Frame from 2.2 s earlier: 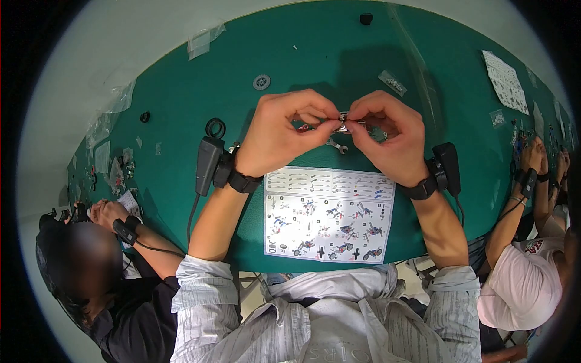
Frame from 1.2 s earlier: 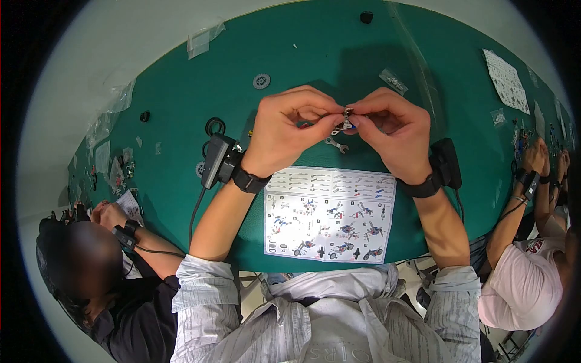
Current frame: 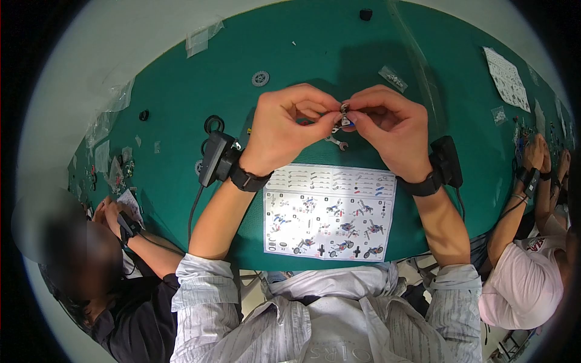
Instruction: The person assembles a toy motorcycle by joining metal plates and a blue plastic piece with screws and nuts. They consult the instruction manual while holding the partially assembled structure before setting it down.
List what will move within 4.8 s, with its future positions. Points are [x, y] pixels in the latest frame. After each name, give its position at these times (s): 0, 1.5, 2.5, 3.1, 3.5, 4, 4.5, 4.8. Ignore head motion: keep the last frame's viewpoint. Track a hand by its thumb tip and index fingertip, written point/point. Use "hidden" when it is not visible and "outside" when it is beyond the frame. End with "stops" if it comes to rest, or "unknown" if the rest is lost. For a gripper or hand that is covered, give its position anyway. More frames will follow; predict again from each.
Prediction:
right hand: [353, 117]/[348, 106] [354, 117]/[347, 104] [351, 115]/[352, 102] [354, 113]/[356, 95] [352, 115]/[355, 104] [355, 117]/[355, 111] [348, 120]/[355, 95] [353, 112]/[359, 85]

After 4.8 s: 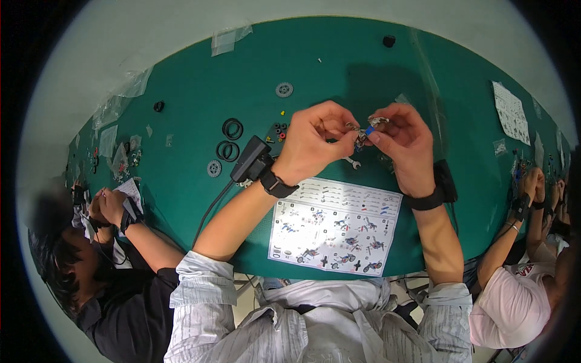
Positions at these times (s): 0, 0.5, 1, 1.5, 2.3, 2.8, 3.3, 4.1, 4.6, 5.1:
partly assembled metal and blue toy motorcycle frame: [367, 132] [368, 132] [371, 132] [367, 129] [362, 137] [361, 144] [361, 136] [360, 139] [356, 141] [357, 145]
left hand: [354, 138]/[355, 127] [352, 139]/[360, 122] [353, 137]/[357, 129] [354, 134]/[354, 128] [351, 131]/[355, 132] [349, 130]/[353, 129] [346, 122]/[347, 120] [347, 120]/[350, 115] [347, 128]/[347, 124] [347, 129]/[347, 125]
right hand: [373, 136]/[381, 112] [373, 139]/[375, 114] [373, 142]/[377, 116] [371, 132]/[371, 114] [368, 134]/[362, 124] [365, 139]/[363, 127] [360, 136]/[366, 123] [361, 142]/[372, 127] [354, 147]/[365, 139] [356, 152]/[363, 145]

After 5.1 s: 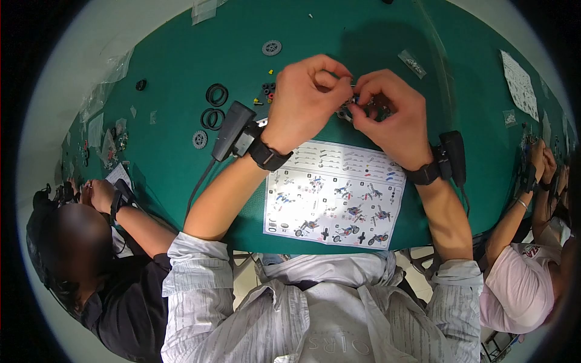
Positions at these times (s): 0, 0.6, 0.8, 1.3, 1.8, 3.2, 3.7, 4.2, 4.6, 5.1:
partly assembled metal and blue toy motorcycle frame: [358, 101] [358, 103] [358, 100] [362, 97] [362, 94] [363, 92] [362, 92] [367, 88] [371, 85] [373, 83]
left hand: [345, 83]/[345, 79] [333, 64]/[335, 62] [328, 56]/[332, 57] [335, 69]/[333, 62] [338, 69]/[340, 58] [339, 80]/[339, 70] [339, 80]/[344, 67] [343, 77]/[344, 66] [342, 72]/[340, 67] [351, 84]/[351, 76]
right hand: [356, 109]/[365, 100] [358, 112]/[370, 107] [360, 110]/[372, 105] [362, 106]/[375, 102] [362, 104]/[374, 101] stops

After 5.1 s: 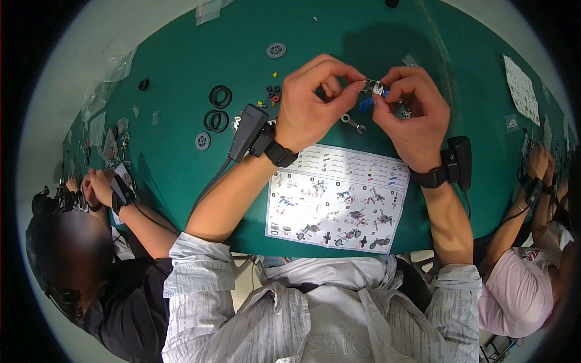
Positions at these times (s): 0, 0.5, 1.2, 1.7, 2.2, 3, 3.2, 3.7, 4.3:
partly assembled metal and blue toy motorcycle frame: [378, 88] [378, 87] [374, 95] [372, 96] stops
left hand: [356, 89]/[356, 81] [335, 84]/[334, 78] [351, 94]/[362, 81] [349, 95]/[360, 86] stops
right hand: [377, 97]/[391, 96] [378, 97]/[392, 95] [372, 104]/[386, 100] stops

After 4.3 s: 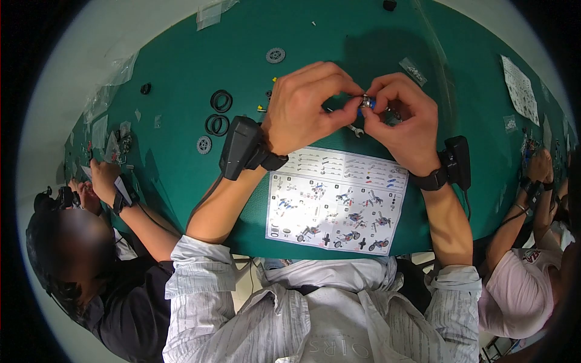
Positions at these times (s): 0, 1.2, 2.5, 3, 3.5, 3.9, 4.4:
right hand: [367, 111]/[379, 108] [372, 100]/[381, 91] [372, 102]/[381, 96] [377, 103]/[384, 99] [381, 99]/[390, 100] [382, 104]/[393, 105] [382, 105]/[390, 105]

